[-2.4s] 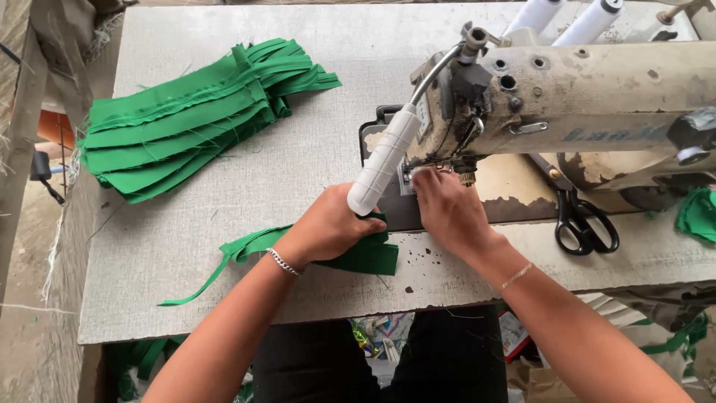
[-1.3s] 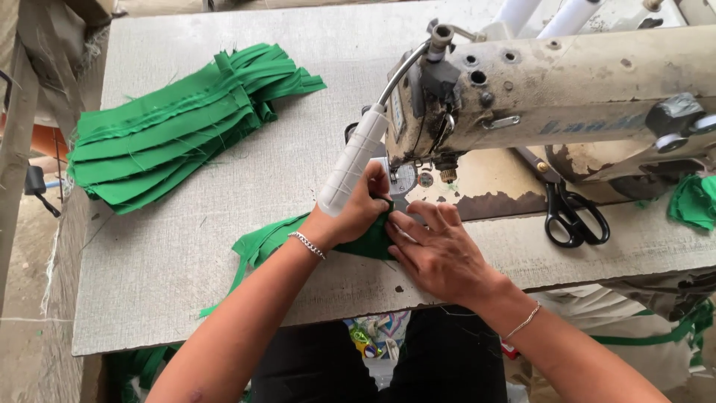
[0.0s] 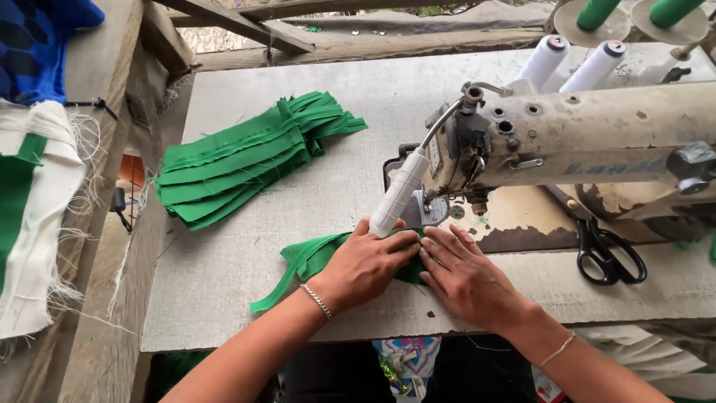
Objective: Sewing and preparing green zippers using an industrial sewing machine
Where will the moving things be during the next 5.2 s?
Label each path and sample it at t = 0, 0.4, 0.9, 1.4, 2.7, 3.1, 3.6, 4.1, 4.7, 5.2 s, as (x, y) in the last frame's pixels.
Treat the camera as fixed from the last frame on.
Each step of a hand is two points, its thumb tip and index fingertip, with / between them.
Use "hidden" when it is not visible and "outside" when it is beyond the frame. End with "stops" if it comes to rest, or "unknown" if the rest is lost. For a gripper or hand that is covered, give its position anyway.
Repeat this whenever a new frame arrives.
green fabric zipper panel: (333, 255) (340, 253) (344, 258) (353, 251) (352, 256) (355, 243) (356, 243) (349, 241) (346, 236) (344, 231)
left hand: (399, 255)/(416, 251) (401, 268)/(414, 251) (414, 267)/(418, 244) (427, 254)/(427, 228) (425, 261)/(422, 232) (434, 254)/(430, 226) (431, 251)/(428, 223) (425, 243)/(424, 221) (423, 246)/(425, 222) (423, 239)/(422, 213)
right hand: (417, 276)/(416, 250) (424, 276)/(416, 248) (430, 266)/(423, 245) (431, 254)/(430, 229) (427, 249)/(419, 231) (436, 246)/(427, 224) (436, 242)/(426, 223) (437, 237)/(428, 223) (440, 237)/(428, 225) (443, 234)/(430, 217)

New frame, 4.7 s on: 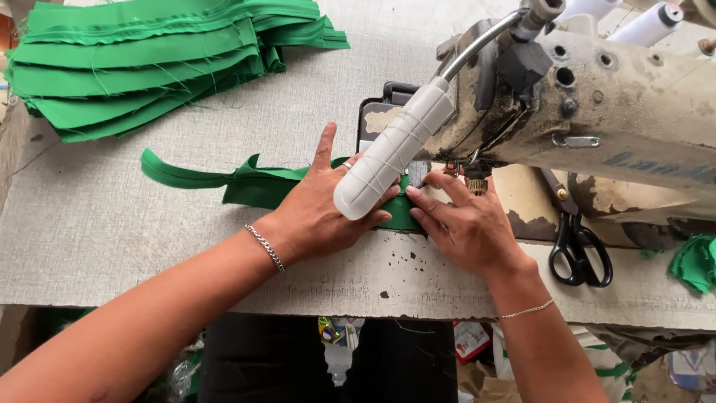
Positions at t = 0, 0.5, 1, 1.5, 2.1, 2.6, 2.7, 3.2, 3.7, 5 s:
green fabric zipper panel: (298, 188) (296, 181) (301, 162) (302, 168) (302, 184) (307, 186) (306, 186) (302, 188) (302, 188) (305, 173)
left hand: (392, 217)/(400, 186) (393, 208)/(397, 174) (388, 198)/(399, 164) (388, 207)/(399, 179) (393, 226)/(394, 190) (402, 230)/(394, 200) (407, 235)/(400, 198) (398, 184)/(406, 172) (409, 202)/(416, 194) (405, 195)/(407, 180)
right hand: (415, 209)/(403, 191) (419, 205)/(408, 181) (541, 192)/(540, 195) (650, 243)/(642, 231) (471, 231)/(476, 224) (420, 189)/(421, 194) (421, 183)/(417, 195) (422, 200)/(416, 186) (413, 190)/(413, 190) (422, 191)/(413, 194)

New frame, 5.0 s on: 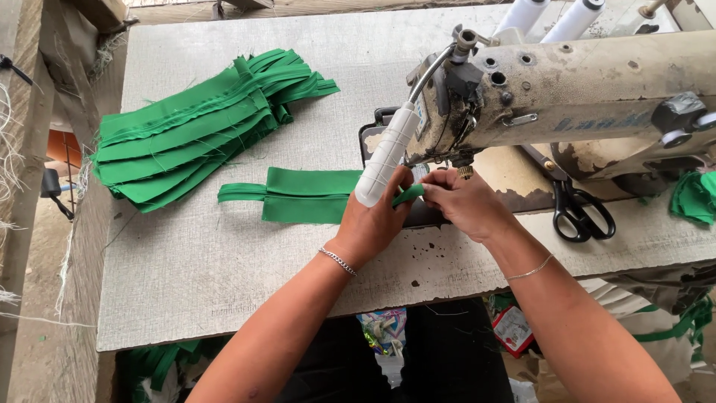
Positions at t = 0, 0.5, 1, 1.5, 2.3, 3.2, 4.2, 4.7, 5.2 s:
left hand: (412, 196)/(409, 182) (403, 193)/(413, 182) (405, 191)/(410, 183) (415, 194)/(415, 180) (412, 191)/(407, 180) (410, 201)/(411, 201) (401, 228)/(412, 209) (412, 235)/(415, 208) (415, 235)/(417, 204)
right hand: (426, 189)/(419, 194) (416, 203)/(417, 211) (428, 181)/(420, 177) (419, 194)/(418, 186) (410, 193)/(415, 186) (417, 205)/(419, 207) stops

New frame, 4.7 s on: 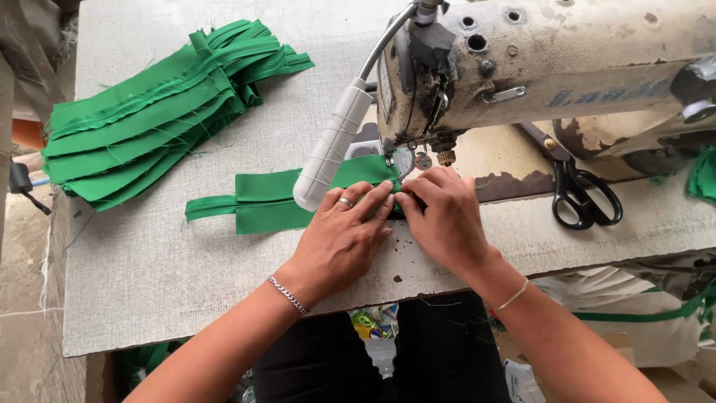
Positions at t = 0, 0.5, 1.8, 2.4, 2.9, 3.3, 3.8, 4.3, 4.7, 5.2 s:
green fabric zipper panel: (296, 199) (297, 200) (292, 165) (292, 167) (293, 169) (290, 160) stops
left hand: (389, 229)/(393, 198) (393, 228)/(394, 194) (389, 217)/(384, 174) (356, 181)/(355, 162) (381, 178)/(371, 168) (390, 198)/(390, 163) (396, 189)/(391, 169) (391, 164)/(389, 171) (384, 169)/(386, 176) (389, 175)/(384, 184)
right hand: (398, 192)/(401, 190) (402, 192)/(402, 189) (412, 182)/(401, 173) (396, 178)/(400, 178) (393, 185)/(396, 184) (388, 183)/(396, 184) (396, 169)/(394, 169) (405, 168)/(403, 161) (396, 177)/(403, 184) (398, 180)/(407, 187)

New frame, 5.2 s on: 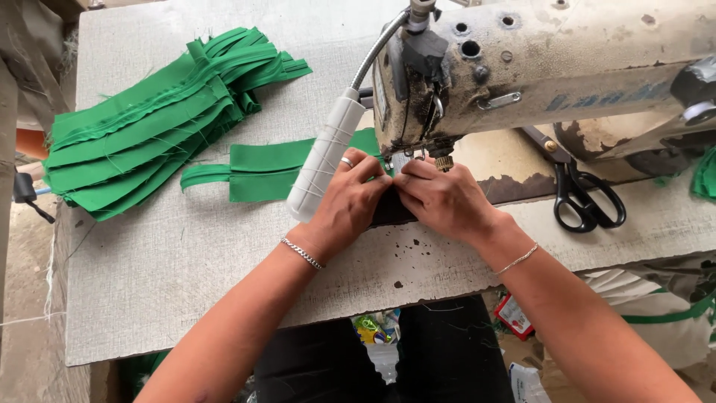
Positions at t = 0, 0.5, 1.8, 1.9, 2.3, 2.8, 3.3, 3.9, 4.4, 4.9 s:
green fabric zipper panel: (289, 170) (289, 169) (257, 164) (245, 194) (247, 239) (255, 246) (240, 259) (220, 308) (262, 307) (329, 349)
black-handled scissors: (568, 174) (568, 174) (568, 174) (568, 174) (560, 168) (556, 225) (552, 224) (401, 322) (522, 240) (539, 205)
left hand: (389, 180)/(385, 189) (383, 212)/(383, 191) (363, 170)/(340, 145) (352, 191)/(328, 159) (302, 210)/(323, 203) (352, 221)/(348, 188) (337, 247)/(340, 215) (301, 278)/(305, 266) (312, 244)/(320, 239) (351, 292)/(360, 289)
right hand: (399, 185)/(408, 192) (601, 171)/(670, 133) (615, 192)/(635, 177) (611, 192)/(625, 183) (573, 210)/(575, 175) (550, 266)/(573, 210) (530, 268)/(558, 221) (426, 351)/(410, 306) (517, 282)/(530, 237) (369, 296)/(360, 291)

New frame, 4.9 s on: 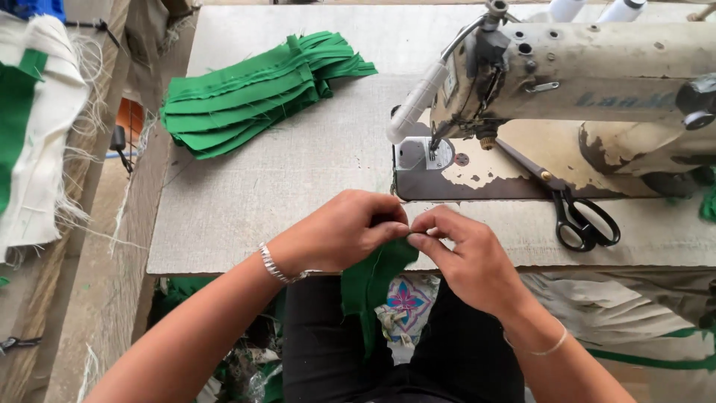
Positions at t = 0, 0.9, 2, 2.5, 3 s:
green fabric zipper panel: (375, 274) (413, 261) (387, 256) (333, 164) (322, 162)
left hand: (402, 226)/(407, 230) (315, 172)/(321, 174) (321, 201)/(307, 207) (407, 198)/(405, 200) (375, 210)/(372, 221)
right hand: (413, 239)/(406, 233) (431, 226)/(421, 223) (394, 201)/(393, 202) unknown

